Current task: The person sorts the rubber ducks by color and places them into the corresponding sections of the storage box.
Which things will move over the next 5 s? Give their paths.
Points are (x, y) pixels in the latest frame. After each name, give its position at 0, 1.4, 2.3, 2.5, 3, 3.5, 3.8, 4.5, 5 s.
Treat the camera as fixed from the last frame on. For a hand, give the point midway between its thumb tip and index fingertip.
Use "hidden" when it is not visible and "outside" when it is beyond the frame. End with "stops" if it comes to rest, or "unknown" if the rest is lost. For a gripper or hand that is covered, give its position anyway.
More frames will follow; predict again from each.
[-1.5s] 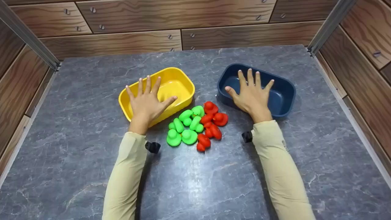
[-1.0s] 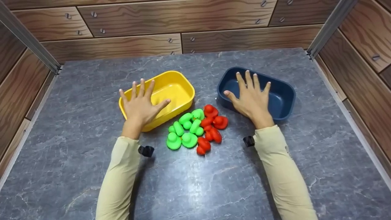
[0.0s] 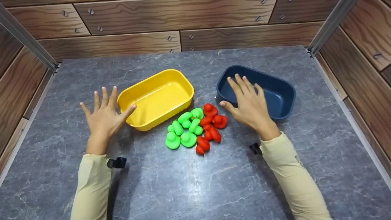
red rubber duck: (213, 134) (213, 134) (213, 134) (213, 135) (213, 134) (211, 124) (211, 115) (193, 97) (182, 88)
right hand: (229, 94) (216, 127) (218, 139) (218, 138) (219, 136) (218, 128) (216, 119) (201, 102) (190, 92)

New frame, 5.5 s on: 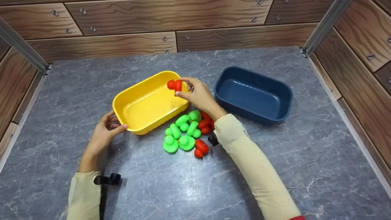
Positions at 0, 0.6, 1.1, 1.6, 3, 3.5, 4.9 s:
red rubber duck: (175, 86) (138, 103) stops
right hand: (183, 90) (181, 91) (195, 89) (205, 101) (223, 128) (223, 127) (224, 132)

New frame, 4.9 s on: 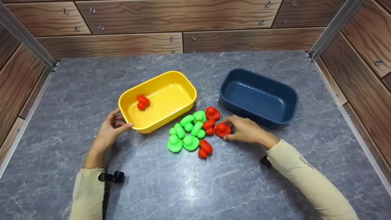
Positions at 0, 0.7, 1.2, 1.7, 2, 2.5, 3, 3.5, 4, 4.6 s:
red rubber duck: (223, 130) (221, 113) (199, 94) (180, 82) (179, 79) (179, 79) (168, 109) stops
right hand: (228, 134) (226, 117) (205, 101) (186, 89) (185, 86) (186, 85) (187, 87) (192, 87) (195, 97) (205, 124)

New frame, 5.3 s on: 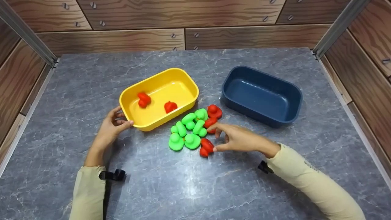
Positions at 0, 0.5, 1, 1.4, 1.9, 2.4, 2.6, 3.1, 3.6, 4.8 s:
red rubber duck: (206, 147) (206, 147) (206, 147) (206, 147) (208, 144) (208, 130) (207, 122) (191, 106) (175, 94) (162, 92)
right hand: (216, 142) (217, 147) (212, 148) (211, 148) (212, 145) (214, 131) (211, 124) (198, 109) (183, 97) (169, 94)

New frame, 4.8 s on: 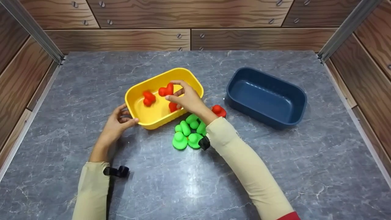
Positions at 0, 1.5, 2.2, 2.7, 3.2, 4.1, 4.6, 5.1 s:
right hand: (175, 94) (193, 100) (216, 111) (224, 122) (222, 128) (222, 128) (221, 129) (224, 127)

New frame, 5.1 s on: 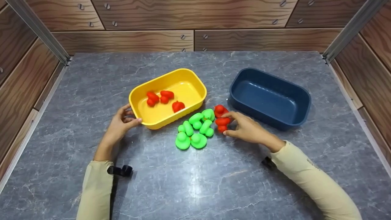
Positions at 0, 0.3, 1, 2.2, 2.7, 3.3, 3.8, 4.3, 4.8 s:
red rubber duck: (222, 125) (225, 121) (217, 111) (191, 91) (178, 94) (177, 94) (152, 116) stops
right hand: (227, 128) (229, 125) (222, 116) (198, 97) (186, 99) (183, 99) (189, 97) (201, 98) (219, 95)

